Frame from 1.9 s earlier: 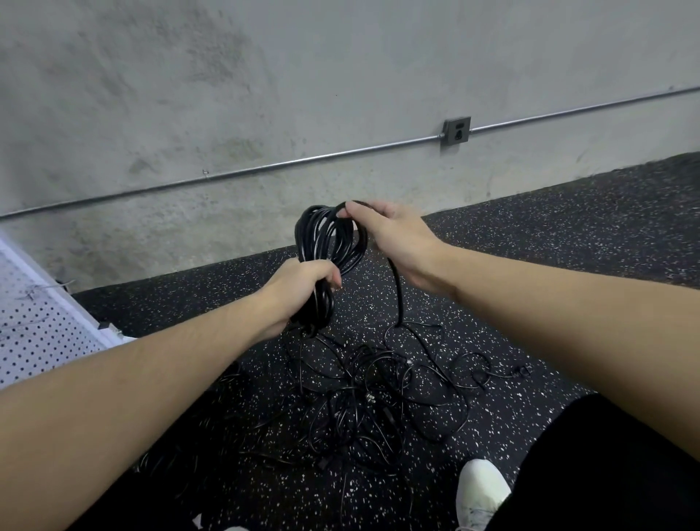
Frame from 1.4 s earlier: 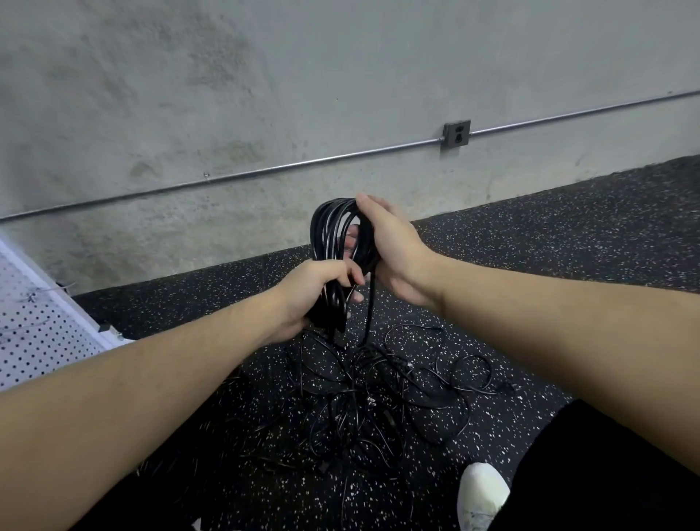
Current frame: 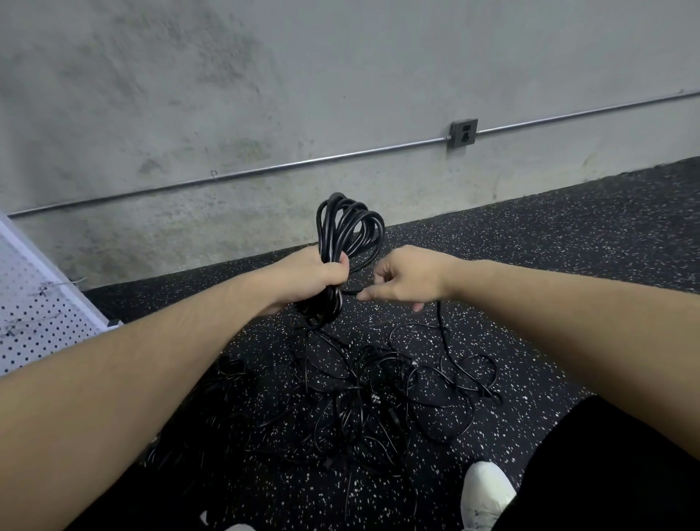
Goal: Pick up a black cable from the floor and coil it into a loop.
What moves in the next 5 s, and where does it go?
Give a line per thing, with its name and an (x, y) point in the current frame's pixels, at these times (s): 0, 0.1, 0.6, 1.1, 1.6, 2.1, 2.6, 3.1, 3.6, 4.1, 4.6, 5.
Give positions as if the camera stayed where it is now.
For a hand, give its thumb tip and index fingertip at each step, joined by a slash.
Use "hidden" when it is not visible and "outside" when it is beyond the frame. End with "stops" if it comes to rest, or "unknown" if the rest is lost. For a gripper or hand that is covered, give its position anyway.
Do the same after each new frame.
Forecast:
long black power cable: (339, 250) (336, 253) (319, 259) (325, 269) (360, 305) (376, 282) (316, 252) (336, 303) (369, 287) (306, 260) (333, 297) (352, 282)
left hand: (350, 277)/(343, 280) (345, 281)/(339, 281) (332, 284)/(328, 281) (348, 260)/(340, 286) (352, 347)/(338, 332) (356, 324)/(356, 312) (321, 217)/(306, 228) (328, 272)/(323, 304) (368, 278)/(361, 289) (289, 235)/(289, 250) (321, 262)/(302, 289) (347, 267)/(337, 288)
right hand: (361, 296)/(389, 298) (359, 294)/(392, 291) (354, 268)/(367, 272) (349, 247)/(376, 252) (343, 278)/(369, 257) (384, 268)/(380, 285) (356, 288)/(380, 300) (328, 267)/(343, 264) (372, 270)/(375, 277) (363, 298)/(377, 306) (331, 254)/(324, 253) (370, 271)/(380, 286)

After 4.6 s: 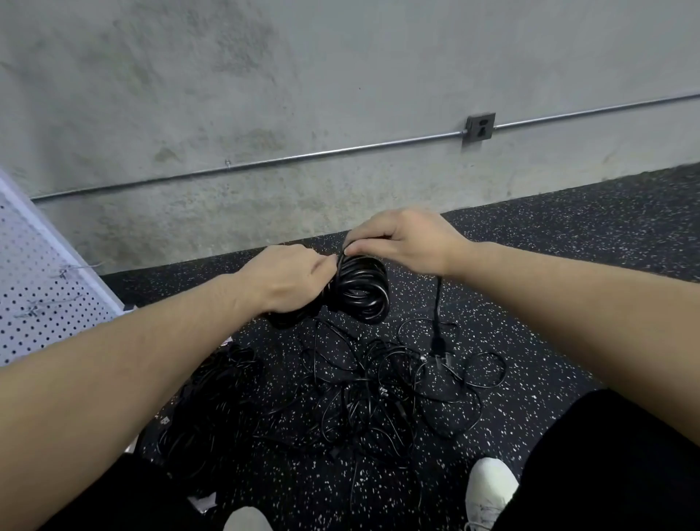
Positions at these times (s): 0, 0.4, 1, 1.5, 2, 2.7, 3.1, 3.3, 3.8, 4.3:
long black power cable: (348, 288) (367, 273) (333, 263) (307, 267) (315, 267) (338, 272) (349, 274) (348, 260) (323, 265) (329, 263)
left hand: (337, 253)/(316, 279) (364, 258)/(353, 279) (358, 258)/(345, 245) (327, 249)/(316, 245) (333, 248)/(325, 249) (356, 254)/(353, 251) (370, 254)/(365, 253) (361, 227)/(365, 229) (323, 217)/(318, 227) (335, 228)/(334, 232)
right hand: (347, 245)/(340, 244) (385, 263)/(394, 279) (388, 308)/(356, 280) (367, 240)/(351, 232) (372, 184)/(372, 212) (359, 229)/(373, 224) (361, 221)/(395, 215) (364, 202)/(398, 199) (365, 204)/(351, 234) (347, 223)/(365, 222)

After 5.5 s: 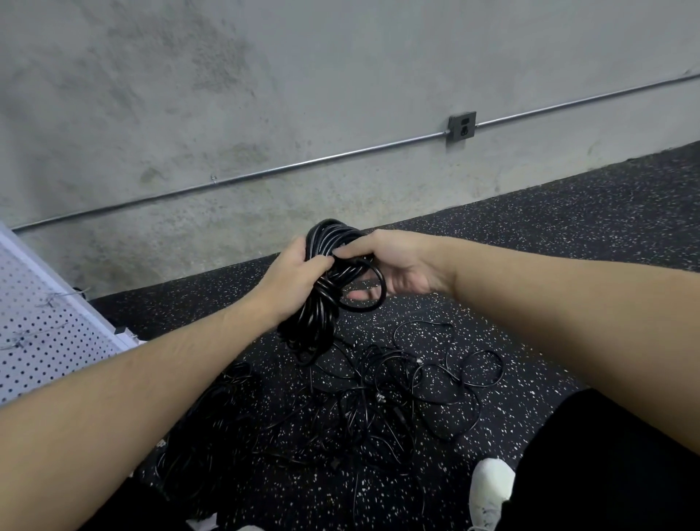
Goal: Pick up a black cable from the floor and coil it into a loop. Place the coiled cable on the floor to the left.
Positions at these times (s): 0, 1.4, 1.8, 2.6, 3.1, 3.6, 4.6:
long black power cable: (327, 287) (325, 288) (309, 278) (220, 305) (199, 342) (208, 388) (218, 375)
left hand: (332, 259)/(337, 247) (331, 258)/(327, 242) (308, 246)/(305, 240) (212, 273)/(209, 273) (186, 335)/(185, 332) (198, 393)/(196, 386) (323, 379)/(325, 367)
right hand: (336, 258)/(332, 262) (331, 256)/(329, 250) (350, 235)/(313, 261) (257, 329)/(251, 322) (202, 343)/(206, 353) (226, 383)/(230, 380) (354, 388)/(342, 376)

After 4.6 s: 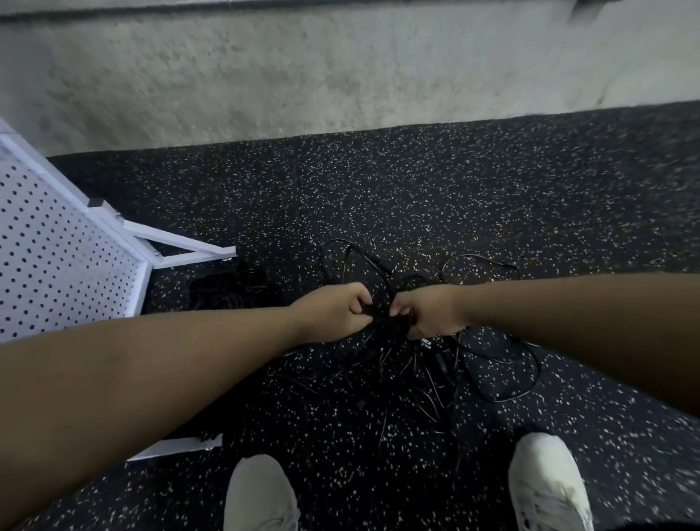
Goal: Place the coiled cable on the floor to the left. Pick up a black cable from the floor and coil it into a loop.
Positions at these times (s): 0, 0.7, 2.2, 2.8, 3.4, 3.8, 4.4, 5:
shorter black power cable: (383, 320) (413, 244) outside (673, 157) (676, 178) (629, 166) (584, 184) outside
left hand: (372, 318)/(372, 301) (414, 262)/(412, 274) outside/(677, 271) outside (678, 284)/(649, 258) (611, 133)/(606, 174) (608, 142)/(506, 187) outside/(621, 139)
right hand: (408, 335)/(390, 314) (439, 209)/(432, 230) outside (625, 293)/(579, 227) outside (610, 263)/(583, 243) outside outside

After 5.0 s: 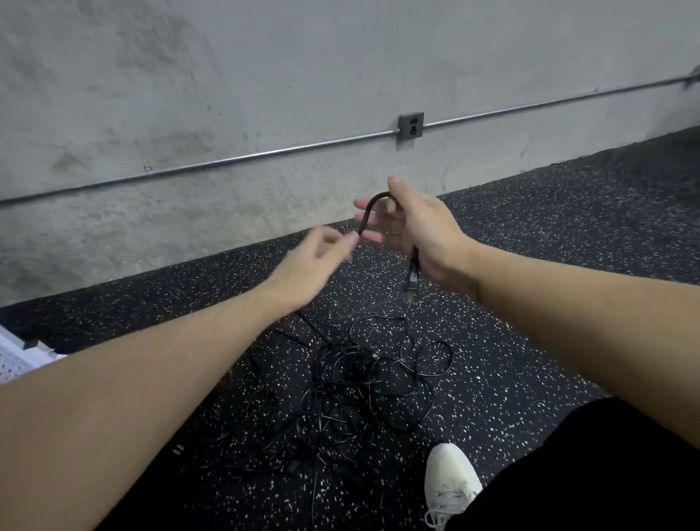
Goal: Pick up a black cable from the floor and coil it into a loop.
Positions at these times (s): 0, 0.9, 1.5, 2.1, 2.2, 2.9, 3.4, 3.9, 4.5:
shorter black power cable: (364, 221) (372, 246) (286, 222) (312, 264) (311, 266) (314, 250) (314, 236) (256, 219) (312, 239)
left hand: (354, 231)/(349, 241) (382, 257)/(387, 276) (299, 201)/(313, 199) (337, 296)/(335, 277) (328, 303)/(335, 298) (327, 248)/(329, 262) (333, 248)/(334, 239) (259, 217)/(277, 207) (347, 246)/(338, 254)
right hand: (386, 181)/(383, 212) (401, 163)/(358, 195) (301, 312)/(328, 330) (320, 242)/(357, 231) (314, 242)/(348, 229) (326, 187)/(339, 208) (338, 182)/(310, 225) (334, 318)/(359, 322) (324, 186)/(325, 202)

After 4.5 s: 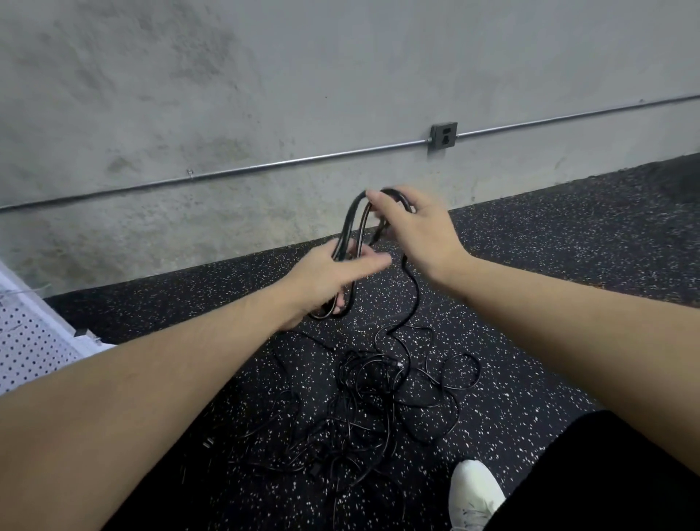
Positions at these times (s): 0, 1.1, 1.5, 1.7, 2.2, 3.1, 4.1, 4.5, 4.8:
shorter black power cable: (353, 246) (287, 212) (279, 213) (311, 230) (339, 258) (359, 251) (261, 227) (336, 268) (366, 307)
left hand: (388, 255)/(376, 262) (309, 214)/(313, 201) (289, 217)/(304, 214) (332, 226)/(332, 238) (344, 275)/(350, 280) (367, 280)/(387, 276) (277, 238)/(288, 220) (367, 263)/(355, 289) (369, 343)/(359, 334)
right hand: (367, 196)/(368, 211) (336, 312)/(347, 315) (361, 300)/(358, 301) (361, 238)/(357, 255) (359, 223)/(354, 234) (394, 186)/(372, 208) (372, 297)/(383, 309) (358, 233)/(367, 234) (357, 255)/(364, 248)

